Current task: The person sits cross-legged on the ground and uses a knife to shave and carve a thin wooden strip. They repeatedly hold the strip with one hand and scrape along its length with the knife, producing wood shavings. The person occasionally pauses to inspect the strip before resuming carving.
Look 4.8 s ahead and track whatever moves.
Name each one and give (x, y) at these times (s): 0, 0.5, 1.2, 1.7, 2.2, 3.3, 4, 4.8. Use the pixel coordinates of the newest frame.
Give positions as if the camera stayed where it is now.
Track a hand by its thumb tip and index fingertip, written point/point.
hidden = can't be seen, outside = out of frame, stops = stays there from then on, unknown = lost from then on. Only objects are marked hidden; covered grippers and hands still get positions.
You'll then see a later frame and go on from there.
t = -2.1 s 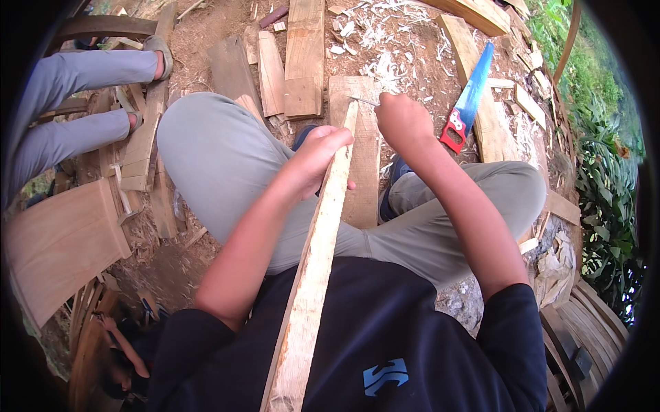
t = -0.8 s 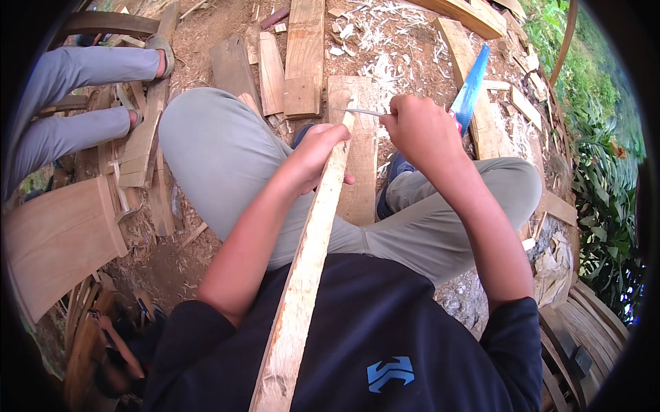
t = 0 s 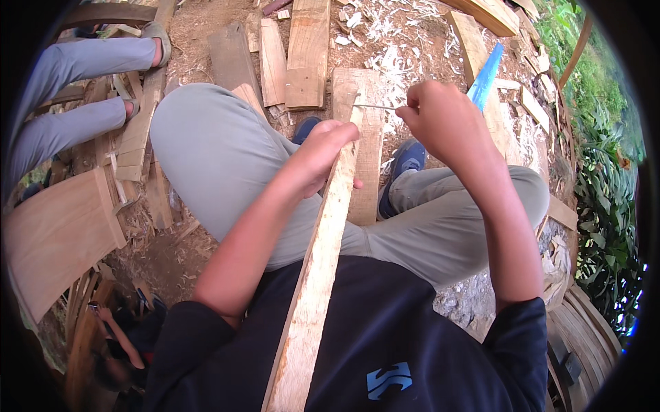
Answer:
long tapered wooden strip: (321, 255) (315, 254) (308, 256) (301, 257) (307, 255) (318, 256) stops
carving knife: (392, 108) (370, 98) (378, 108) (366, 104) (394, 105) (382, 100) (373, 99) (392, 118)
right hand: (408, 110)/(417, 111) (380, 104)/(389, 108) (397, 116)/(400, 117) (374, 106)/(383, 107) (403, 107)/(412, 110) (391, 103)/(398, 105) (385, 99)/(391, 98) (404, 121)/(412, 125)

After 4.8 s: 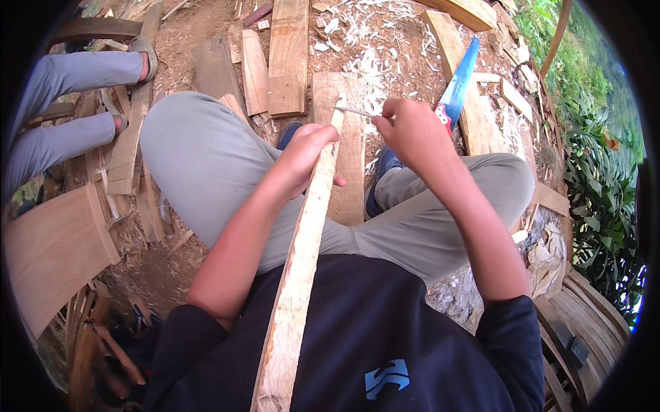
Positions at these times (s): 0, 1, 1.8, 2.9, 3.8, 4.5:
long tapered wooden strip: (302, 252) (320, 252) (330, 255) (309, 255) (321, 253) (325, 252)
carving knife: (369, 115) (363, 109) (346, 106) (357, 109) (360, 107) (361, 100)
right hand: (380, 118)/(389, 122) (384, 110)/(390, 109) (358, 110)/(368, 112) (363, 112)/(374, 116) (367, 111)/(378, 115) (367, 106)/(378, 106)

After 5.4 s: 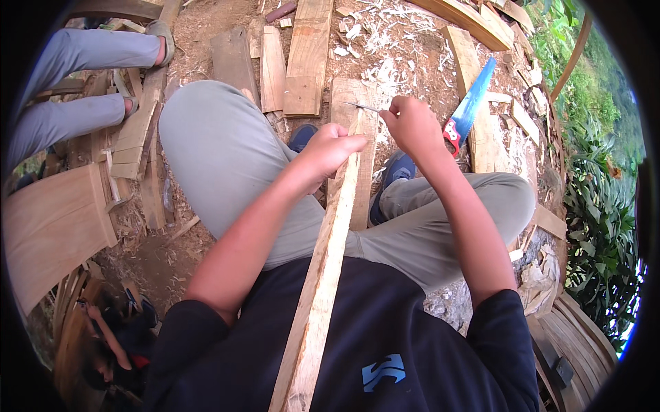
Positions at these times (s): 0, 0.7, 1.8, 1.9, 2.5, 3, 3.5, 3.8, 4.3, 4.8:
long tapered wooden strip: (328, 255) (319, 254) (309, 244) (309, 245) (304, 245) (298, 242) (284, 237) (305, 238) (325, 240) (306, 234)
carving knife: (377, 111) (369, 111) (425, 107) (423, 109) (414, 108) (411, 112) (411, 109) (415, 123) (414, 122) hidden
left hand: (360, 144)/(350, 143) (361, 150)/(354, 150) (360, 159)/(362, 162) (361, 160)/(363, 164) (359, 159)/(362, 163) (350, 148)/(354, 156) (343, 138)/(349, 149) (362, 147)/(364, 150) (371, 159)/(377, 141) (388, 188)/(388, 178)
right hand: (385, 113)/(393, 117) (377, 115)/(384, 120) (430, 114)/(444, 115) (428, 116)/(441, 118) (421, 116)/(429, 120) (419, 114)/(427, 119) (390, 105)/(399, 124) (383, 117)/(382, 122) (394, 124)/(387, 122) (387, 114)/(381, 113)

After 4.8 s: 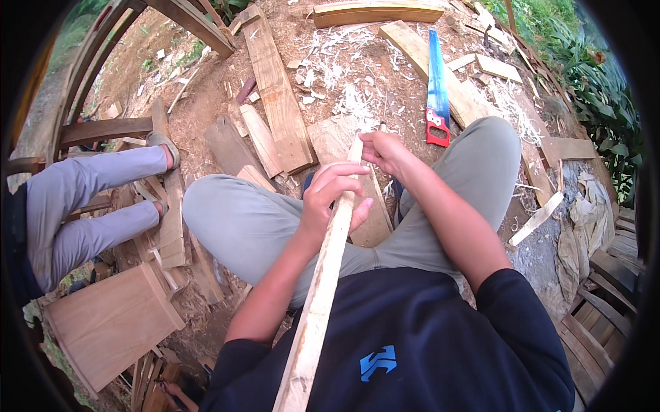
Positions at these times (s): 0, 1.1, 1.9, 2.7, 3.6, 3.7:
long tapered wooden strip: (328, 263) (179, 117) (205, 87) (193, 92) (196, 85) (197, 85)
carving knife: hidden hidden (334, 145) (325, 132) (334, 141) (337, 143)
left hand: (367, 198)/(359, 190) (187, 75)/(199, 66) (210, 53)/(219, 69) (187, 62)/(196, 74) (216, 55)/(220, 68) (217, 54)/(221, 68)
right hand: (361, 136)/(358, 137) (327, 120)/(325, 133) (337, 152)/(346, 157) (330, 139)/(338, 143) (343, 139)/(345, 148) (343, 141)/(347, 150)

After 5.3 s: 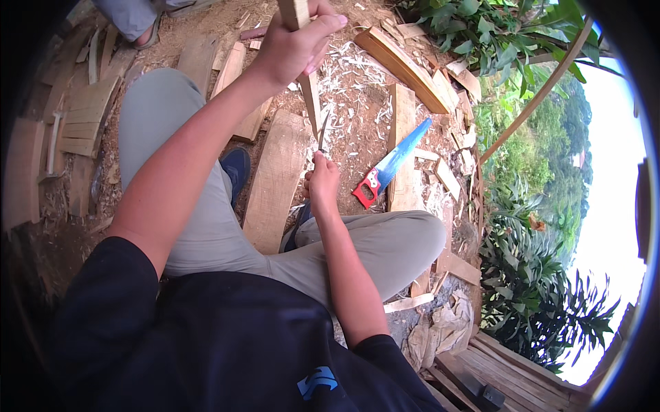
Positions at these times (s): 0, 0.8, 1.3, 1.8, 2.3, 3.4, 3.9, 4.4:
long tapered wooden strip: (299, 36) outside (284, 3) outside (269, 4) (266, 4) (265, 3) (277, 4)
carving knife: (320, 147) (295, 140) (292, 141) (315, 134) (330, 134) (292, 144) (297, 146) (292, 155)
left hand: (337, 19)/(332, 30) outside outside outside outside outside outside outside/(311, 9)
right hand: (324, 153)/(316, 166) (296, 149)/(291, 158) (287, 155)/(294, 159) (303, 147)/(307, 144) (323, 149)/(324, 147) (291, 158)/(299, 153) (297, 154)/(296, 160) (292, 164)/(295, 170)

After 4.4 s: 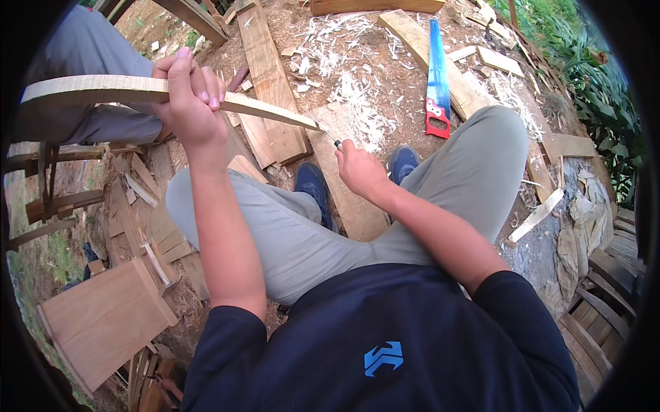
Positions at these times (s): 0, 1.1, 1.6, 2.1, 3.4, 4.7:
long tapered wooden strip: (170, 91) (165, 95) (187, 89) (195, 78) (206, 55) (201, 62)
carving knife: (336, 142) (342, 116) (349, 113) (339, 139) (331, 126) (330, 98)
left hand: (184, 48)/(189, 68) (193, 52)/(198, 68) (208, 53)/(213, 63) (248, 67)/(242, 67) (270, 48)/(268, 69) (253, 47)/(253, 68)
right hand: (341, 150)/(350, 152) (343, 135)/(348, 132) (350, 131)/(351, 134) (346, 147)/(355, 152) (333, 133)/(340, 131) (328, 117)/(333, 113)

